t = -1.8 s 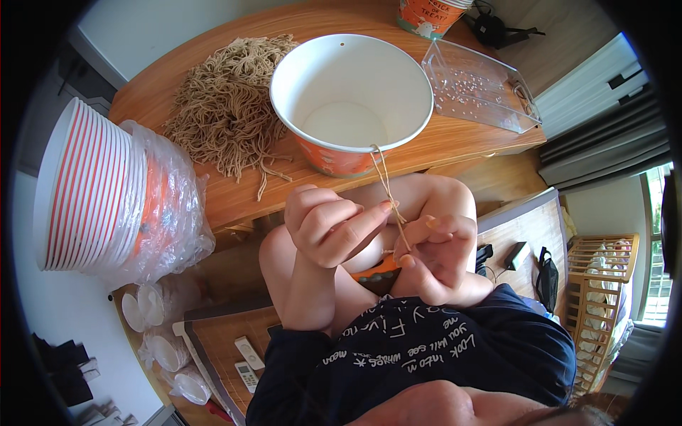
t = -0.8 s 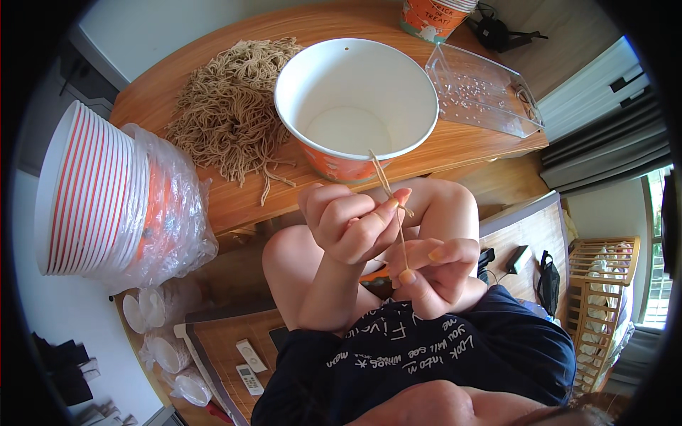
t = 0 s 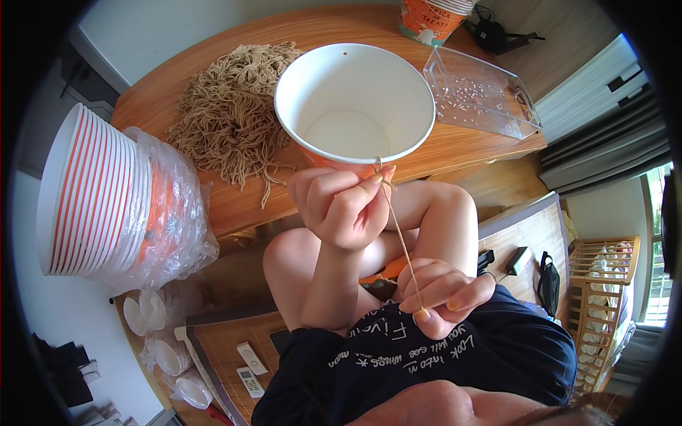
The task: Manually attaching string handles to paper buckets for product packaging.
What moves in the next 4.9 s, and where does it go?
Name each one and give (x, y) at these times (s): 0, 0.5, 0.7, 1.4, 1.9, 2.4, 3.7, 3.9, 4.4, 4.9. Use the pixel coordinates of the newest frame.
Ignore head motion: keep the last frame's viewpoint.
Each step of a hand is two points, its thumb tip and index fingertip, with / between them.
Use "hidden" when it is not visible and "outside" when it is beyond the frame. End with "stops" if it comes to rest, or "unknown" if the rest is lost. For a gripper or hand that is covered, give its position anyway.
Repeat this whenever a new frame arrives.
orange Halloween paper bucket: (354, 112) (350, 113) (360, 109) (438, 151) (464, 206) (465, 124) (409, 135) stops
piece of tan twine: (403, 245) (397, 245) (411, 244) (503, 200) (493, 169) (506, 163) (438, 192) (477, 188) (478, 165) (482, 156)
left hand: (388, 168)/(379, 185) (386, 167)/(375, 179) (409, 170)/(326, 160) (432, 217)/(356, 163) (420, 223)/(384, 130) (448, 240)/(456, 239) (281, 193)/(313, 204) (391, 226)/(397, 235) (490, 248)/(484, 254) (467, 246)/(477, 229)
right hand: (415, 313)/(456, 301) (408, 320)/(444, 310) (418, 313)/(454, 302) (554, 175)/(569, 173) (538, 172)/(537, 167) (511, 189)/(517, 183) (449, 203)/(450, 187) (484, 198)/(485, 180) (503, 229)/(510, 210) (455, 239)/(469, 216)

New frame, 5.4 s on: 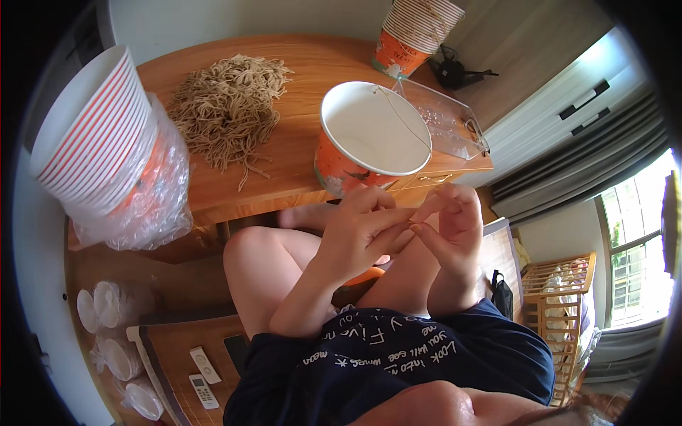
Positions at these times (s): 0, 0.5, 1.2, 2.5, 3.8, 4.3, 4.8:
piece of tan twine: (430, 155) (433, 161) (426, 153) (418, 138) (428, 145) (424, 139) (425, 140)
left hand: (404, 228)/(412, 213) (389, 214)/(391, 207) (371, 201)/(365, 202) (375, 188)/(369, 187) (367, 195)/(363, 191) (363, 190)/(360, 183) (371, 194)/(365, 184)
right hand: (414, 225)/(436, 189) (404, 212)/(421, 177) (405, 196)/(421, 163) (408, 153)/(398, 131) (373, 205)/(384, 186) (375, 207)/(381, 199) (379, 211)/(381, 198)

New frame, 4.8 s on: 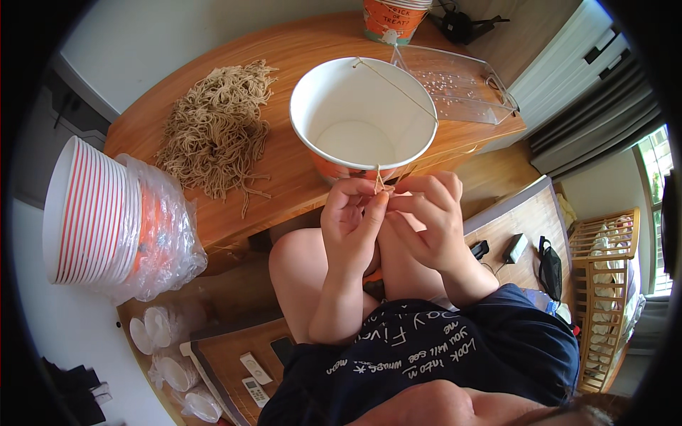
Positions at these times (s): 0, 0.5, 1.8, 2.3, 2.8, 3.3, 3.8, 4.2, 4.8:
piece of tan twine: (437, 120) (444, 128) (432, 135) (434, 138) (432, 138) (437, 144) (441, 143) stops
left hand: (382, 197)/(373, 187) (385, 202)/(377, 189) (370, 202)/(363, 199) (369, 205)/(357, 200) (370, 212)/(362, 200) (370, 211)/(357, 196) (367, 209)/(361, 201) (364, 207)/(362, 198) (362, 203)/(357, 202)
right hand: (396, 213)/(394, 200) (396, 198)/(409, 180) (379, 203)/(374, 188) (374, 210)/(374, 195) (375, 199)/(388, 191) (382, 193)/(417, 198) (378, 197)/(399, 194) (382, 191)/(406, 184) (380, 193)/(405, 208)

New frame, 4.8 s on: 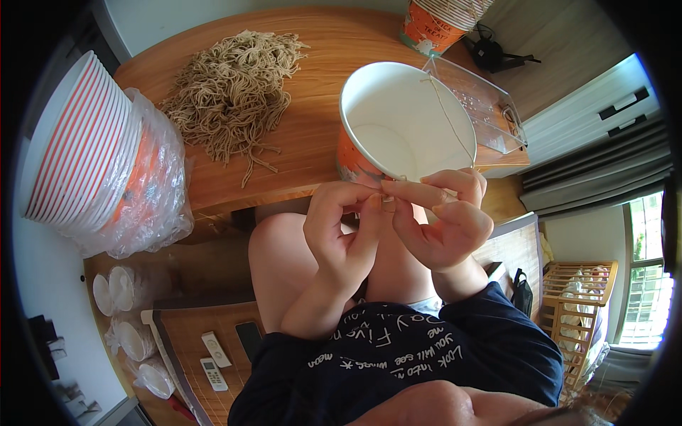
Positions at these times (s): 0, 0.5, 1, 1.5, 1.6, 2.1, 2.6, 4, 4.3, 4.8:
left hand: (376, 198)/(372, 195) (381, 201)/(376, 198) (380, 201)/(375, 199) (384, 202)/(381, 199) (385, 201)/(382, 198) (383, 203)/(380, 196) (389, 205)/(384, 195) (386, 203)/(386, 198) stops
right hand: (398, 191)/(426, 210) (393, 196)/(430, 208) (404, 194)/(438, 204) (404, 196)/(435, 211) (405, 196)/(433, 214) (406, 203)/(446, 203) (406, 204)/(451, 201) (407, 204)/(421, 197) (409, 198)/(427, 192) (411, 203)/(423, 218)

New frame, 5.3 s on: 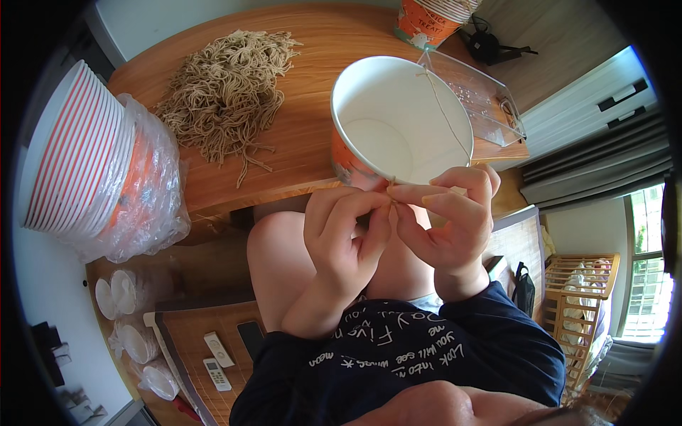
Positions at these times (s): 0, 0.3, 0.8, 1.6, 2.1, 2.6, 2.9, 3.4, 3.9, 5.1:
right hand: (408, 197)/(428, 197) (408, 193)/(438, 188) (408, 194)/(436, 186) (406, 194)/(440, 189) (406, 198)/(441, 190) (411, 203)/(442, 205) (408, 199)/(440, 207) (411, 197)/(441, 195) (409, 199)/(442, 197) (400, 197)/(439, 190)

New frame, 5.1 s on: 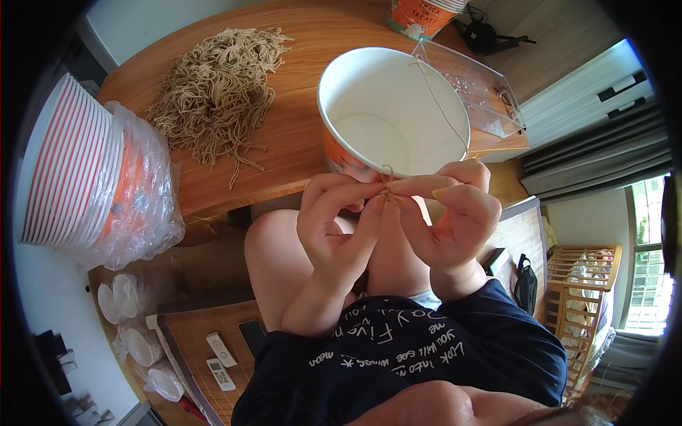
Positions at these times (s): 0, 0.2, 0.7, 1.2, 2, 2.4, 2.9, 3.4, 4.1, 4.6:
left hand: (383, 201)/(375, 184) (379, 200)/(374, 188) (376, 198)/(376, 189) (376, 198)/(375, 189) (379, 202)/(377, 192) (381, 204)/(381, 195) (381, 201)/(378, 193) (382, 202)/(380, 194) stops
right hand: (396, 194)/(435, 187) (395, 192)/(435, 186) (397, 193)/(432, 202) (391, 205)/(419, 206) (402, 199)/(422, 209) (404, 198)/(431, 203) (403, 195)/(443, 205) (399, 200)/(428, 212) (407, 195)/(457, 202) (408, 201)/(438, 200)

